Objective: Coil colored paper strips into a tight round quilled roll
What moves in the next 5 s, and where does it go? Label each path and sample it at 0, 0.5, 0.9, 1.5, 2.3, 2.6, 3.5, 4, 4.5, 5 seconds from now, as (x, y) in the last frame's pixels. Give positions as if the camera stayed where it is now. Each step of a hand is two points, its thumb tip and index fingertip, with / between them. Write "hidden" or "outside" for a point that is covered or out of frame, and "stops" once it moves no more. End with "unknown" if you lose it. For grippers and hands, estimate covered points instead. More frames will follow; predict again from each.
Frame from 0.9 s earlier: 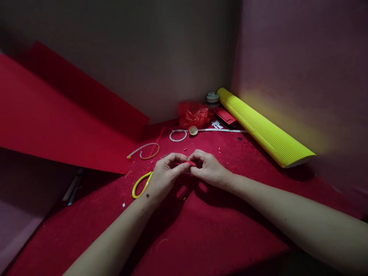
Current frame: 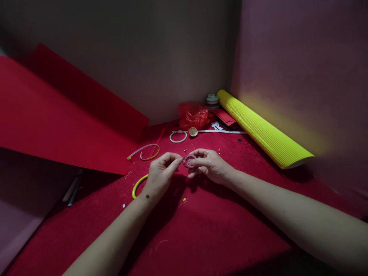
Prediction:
red corrugated paper strip: (189, 161) (190, 160) (191, 160) (192, 162) (196, 176) (192, 170) (185, 155) (179, 152) (178, 147) (179, 153)
left hand: (183, 159)/(183, 162) (184, 165)/(185, 166) (183, 167)/(186, 169) (147, 149)/(148, 151) (113, 157)/(112, 157) (178, 173)/(174, 171) (171, 166)/(170, 165) (153, 160)/(154, 159) (137, 158)/(139, 155) (133, 154)/(135, 148)
right hand: (189, 164)/(192, 159) (191, 160)/(188, 156) (191, 160)/(192, 154) (195, 167)/(191, 161) (197, 181)/(188, 177) (192, 173)/(190, 165) (198, 155)/(197, 149) (205, 143)/(207, 140) (216, 132)/(217, 127) (216, 146)/(213, 136)

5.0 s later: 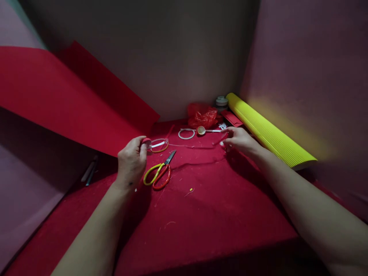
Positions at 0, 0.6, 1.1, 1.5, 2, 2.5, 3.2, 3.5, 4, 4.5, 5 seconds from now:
red corrugated paper strip: (189, 146) (181, 142) (177, 149) (186, 166) (199, 160) (200, 159) (195, 152) (193, 151) (192, 158) (194, 171) (187, 173)
left hand: (148, 143)/(149, 139) (133, 141)/(135, 139) (146, 141)/(147, 139) (172, 158)/(174, 155) (191, 166)/(193, 157) (187, 158)/(189, 161) (187, 160)/(187, 162) (187, 164)/(185, 163) (187, 161)/(186, 162) (196, 164)/(198, 164) (183, 178)/(186, 173)
right hand: (223, 144)/(221, 134) (218, 146)/(227, 158) (207, 151)/(202, 149) (193, 154)/(192, 156) (204, 157)/(203, 159) (205, 165)/(199, 163) (224, 132)/(197, 144) (240, 116)/(212, 123) (192, 168)/(196, 172) (259, 105)/(225, 114) (197, 173)/(184, 169)

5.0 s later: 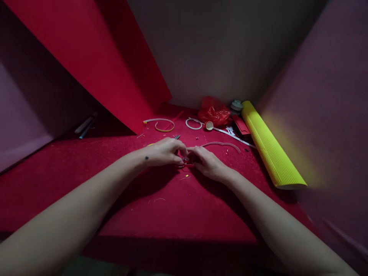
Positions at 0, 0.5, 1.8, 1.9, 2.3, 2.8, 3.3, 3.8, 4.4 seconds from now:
red corrugated paper strip: (186, 159) (191, 155) (193, 151) (192, 152) (196, 154) (193, 153) (198, 151) (201, 163) (190, 166)
white tape backing strip: (221, 144) (221, 151) (241, 151) (240, 150) (238, 149) stops
left hand: (182, 163)/(186, 160) (188, 156)/(188, 158) (195, 149)/(195, 154) (195, 150)/(194, 156) (197, 152)/(197, 155) (190, 157)/(196, 144) (190, 157)/(197, 141) (188, 163)/(201, 141) (188, 164)/(200, 140)
right hand: (195, 163)/(184, 155) (201, 160)/(194, 151) (202, 155)/(200, 152) (198, 157)/(198, 149) (203, 151)/(204, 154) (201, 159)/(199, 153) (200, 153)/(201, 152) (215, 145)/(205, 138) (196, 160)/(197, 163)

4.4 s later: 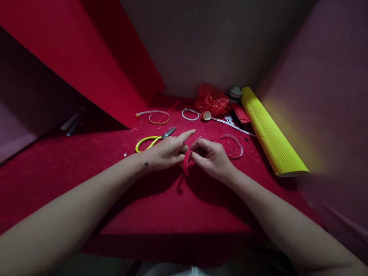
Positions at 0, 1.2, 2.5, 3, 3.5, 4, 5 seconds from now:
red corrugated paper strip: (187, 159) (191, 151) (188, 151) (190, 151) (189, 148) (189, 149) (196, 139)
left hand: (185, 157)/(196, 131) (187, 154)/(197, 133) (183, 149)/(185, 147) (184, 146)/(195, 139) (194, 144)/(189, 143) (194, 145)/(191, 143) (190, 141)/(187, 140)
right hand: (193, 153)/(194, 155) (194, 154)/(194, 155) (194, 147)/(194, 155) (189, 148)/(191, 150) (190, 145)/(192, 142) (191, 147)/(191, 145) (197, 144)/(202, 139)

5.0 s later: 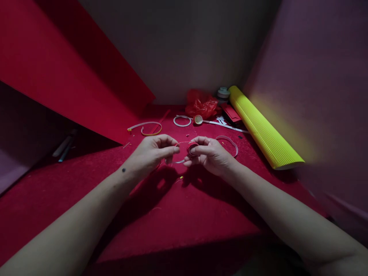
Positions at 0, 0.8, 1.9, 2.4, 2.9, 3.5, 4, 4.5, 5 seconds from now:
red corrugated paper strip: (187, 147) (178, 134) (162, 131) (156, 132) (170, 156) (189, 155) (183, 145) (183, 151) (189, 151)
left hand: (182, 150)/(179, 149) (147, 125)/(144, 124) (108, 113)/(102, 108) (94, 117)/(91, 112) (122, 142)/(134, 139) (193, 154)/(190, 156) (178, 144)/(175, 151) (176, 165)/(178, 149) (188, 151)/(183, 154)
right hand: (189, 152)/(194, 146) (201, 150)/(200, 145) (203, 149)/(201, 148) (202, 149)/(197, 145) (190, 159)/(187, 151) (190, 159)/(192, 147) (195, 156)/(195, 145) stops

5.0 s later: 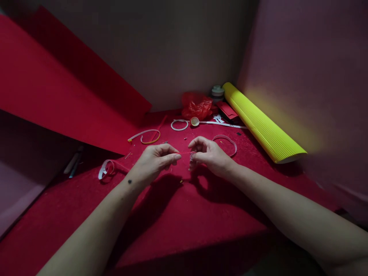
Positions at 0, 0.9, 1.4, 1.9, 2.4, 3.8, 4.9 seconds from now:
red corrugated paper strip: (184, 155) (189, 154) (183, 152) (186, 158) (186, 152) (188, 164) (185, 151)
left hand: (183, 155)/(179, 159) (191, 155)/(192, 157) (179, 157)/(181, 159) (192, 158)/(189, 158) (189, 156)/(186, 156) (188, 174)/(187, 171) (188, 153)/(185, 153)
right hand: (191, 158)/(191, 147) (189, 160)/(191, 149) (192, 153)/(193, 148) (186, 158)/(190, 151) (186, 153)/(189, 151) (195, 146)/(198, 141) (187, 153)/(188, 150)

